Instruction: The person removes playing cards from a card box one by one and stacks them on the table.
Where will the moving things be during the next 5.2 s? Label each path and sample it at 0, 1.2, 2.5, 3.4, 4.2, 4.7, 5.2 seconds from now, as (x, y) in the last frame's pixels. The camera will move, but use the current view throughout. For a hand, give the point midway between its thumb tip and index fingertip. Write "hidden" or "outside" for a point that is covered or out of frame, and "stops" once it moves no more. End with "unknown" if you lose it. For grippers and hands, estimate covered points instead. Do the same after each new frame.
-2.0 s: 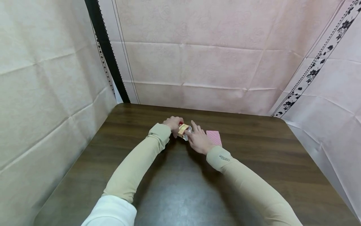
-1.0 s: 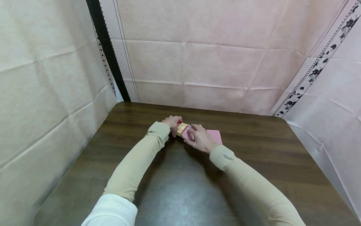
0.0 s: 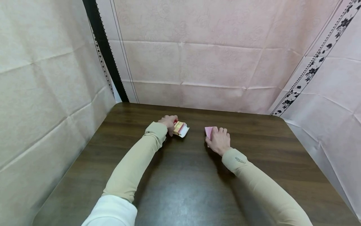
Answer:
pink-backed playing card: hidden hidden (186, 134) (208, 133) (212, 135) stops
right hand: (209, 135) (184, 138) (185, 137) (208, 135) (203, 133) (187, 136) (187, 134)

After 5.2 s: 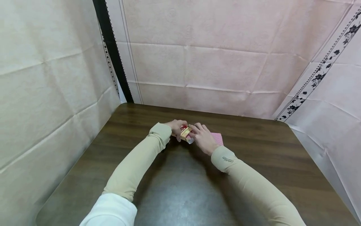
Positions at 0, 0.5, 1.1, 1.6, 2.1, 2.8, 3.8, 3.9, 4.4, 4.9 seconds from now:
pink-backed playing card: hidden (189, 135) (190, 136) (188, 135) (190, 137) (191, 136) (214, 136) (213, 136) (212, 137) (210, 135)
right hand: (190, 136) (191, 136) (190, 137) (190, 136) (187, 139) (193, 141) (214, 138) (213, 138) (211, 140) (208, 133)

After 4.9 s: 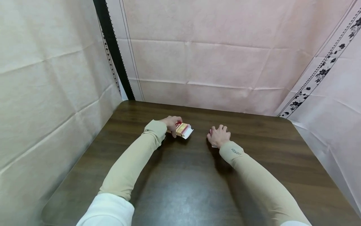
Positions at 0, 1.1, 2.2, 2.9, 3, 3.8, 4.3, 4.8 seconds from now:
pink-backed playing card: (211, 132) (219, 138) (219, 138) hidden hidden hidden hidden hidden
pink-backed playing card: hidden hidden (195, 134) (215, 137) (215, 136) (218, 138) stops
left hand: (178, 129) (180, 131) (177, 132) (181, 132) (182, 132) (182, 131) (184, 134) (180, 134)
right hand: (210, 131) (186, 135) (195, 137) (215, 138) (215, 138) (204, 134) (190, 139) (187, 138)

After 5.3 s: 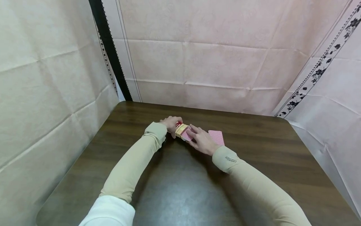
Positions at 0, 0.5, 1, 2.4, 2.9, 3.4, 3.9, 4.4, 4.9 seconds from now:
pink-backed playing card: (187, 135) (190, 135) (203, 134) hidden (218, 135) stops
right hand: (185, 136) (190, 139) (202, 135) (203, 132) (189, 135) (189, 134) (190, 134) (190, 131) (191, 135)

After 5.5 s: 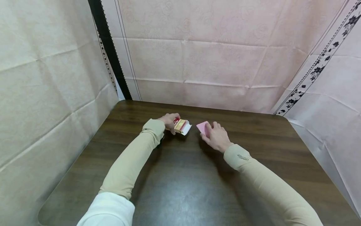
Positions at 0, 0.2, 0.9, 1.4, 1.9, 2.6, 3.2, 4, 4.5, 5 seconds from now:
pink-backed playing card: (203, 128) (209, 128) (212, 132) (216, 135) (216, 135) (216, 135) (216, 135) hidden hidden hidden
pink-backed playing card: hidden hidden hidden hidden hidden hidden (189, 133) (212, 132) stops
right hand: (202, 131) (208, 130) (211, 134) (208, 130) (188, 131) (188, 133) (190, 137) (212, 134) (210, 136) (193, 133)

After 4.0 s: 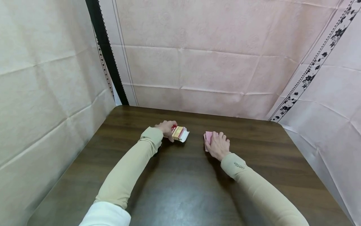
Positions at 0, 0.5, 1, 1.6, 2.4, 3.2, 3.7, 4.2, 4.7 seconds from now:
pink-backed playing card: hidden hidden hidden hidden (185, 138) (196, 134) (209, 136) (207, 138) (205, 136)
right hand: (209, 139) (206, 141) (189, 137) (184, 140) (183, 142) (195, 136) (208, 137) (207, 140) (203, 135)

